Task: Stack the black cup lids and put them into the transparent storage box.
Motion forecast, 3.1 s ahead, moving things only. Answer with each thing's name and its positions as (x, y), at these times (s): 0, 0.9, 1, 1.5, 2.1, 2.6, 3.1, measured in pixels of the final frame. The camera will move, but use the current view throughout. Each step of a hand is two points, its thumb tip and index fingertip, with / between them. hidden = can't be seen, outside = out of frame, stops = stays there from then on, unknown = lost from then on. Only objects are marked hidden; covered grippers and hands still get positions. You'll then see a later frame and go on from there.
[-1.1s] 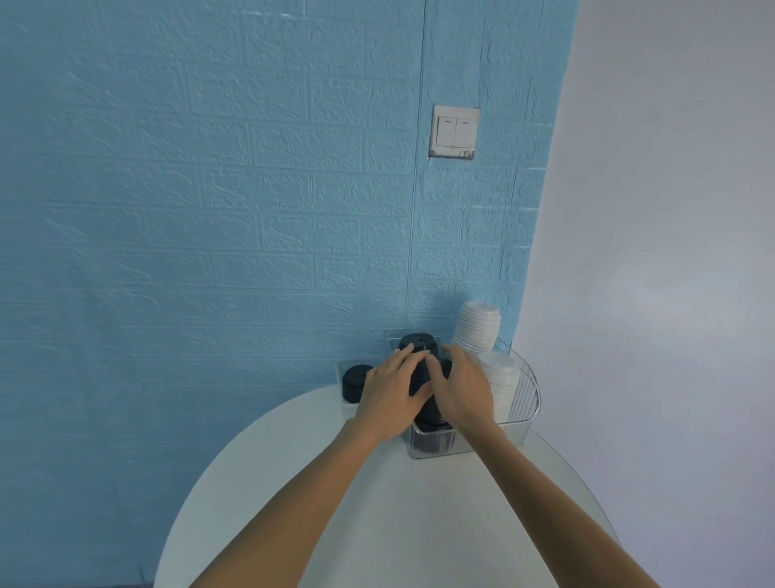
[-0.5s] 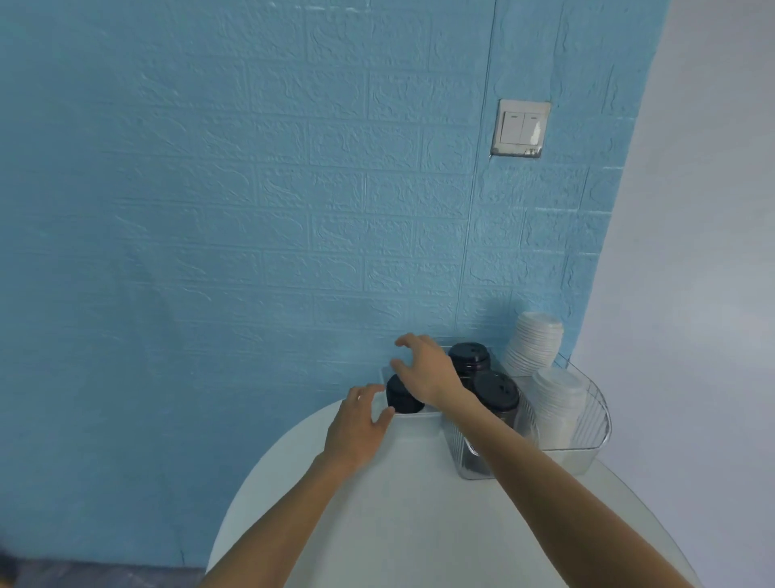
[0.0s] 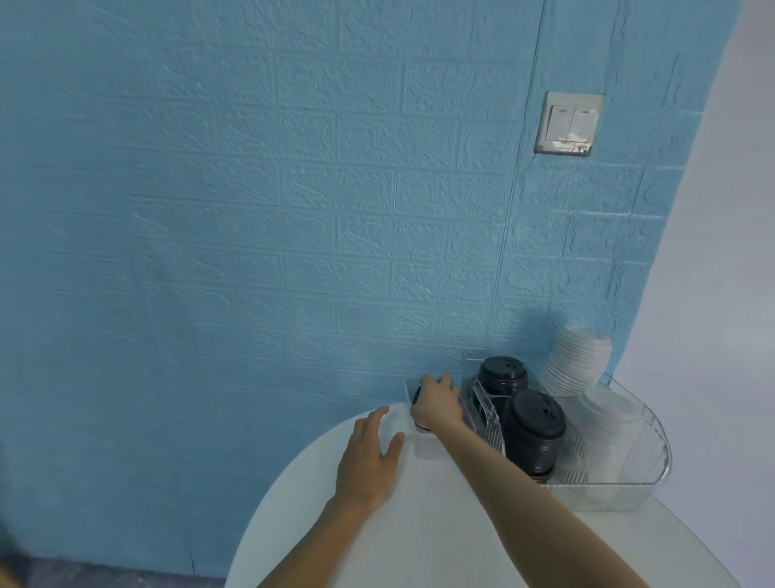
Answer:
short stack of black cup lids: (423, 409) (423, 409) (423, 397) (483, 335) (498, 353) stops
left hand: (400, 430)/(386, 406) (398, 432)/(387, 407) (393, 422)/(387, 400) (472, 336)/(473, 326) (489, 351)/(483, 343) (488, 360)/(488, 348) (492, 353)/(484, 335)
right hand: (423, 406)/(424, 386) (415, 430)/(420, 391) (417, 416)/(420, 376) (469, 360)/(487, 322) (485, 374)/(495, 348) (487, 384)/(493, 348) (488, 376)/(505, 318)

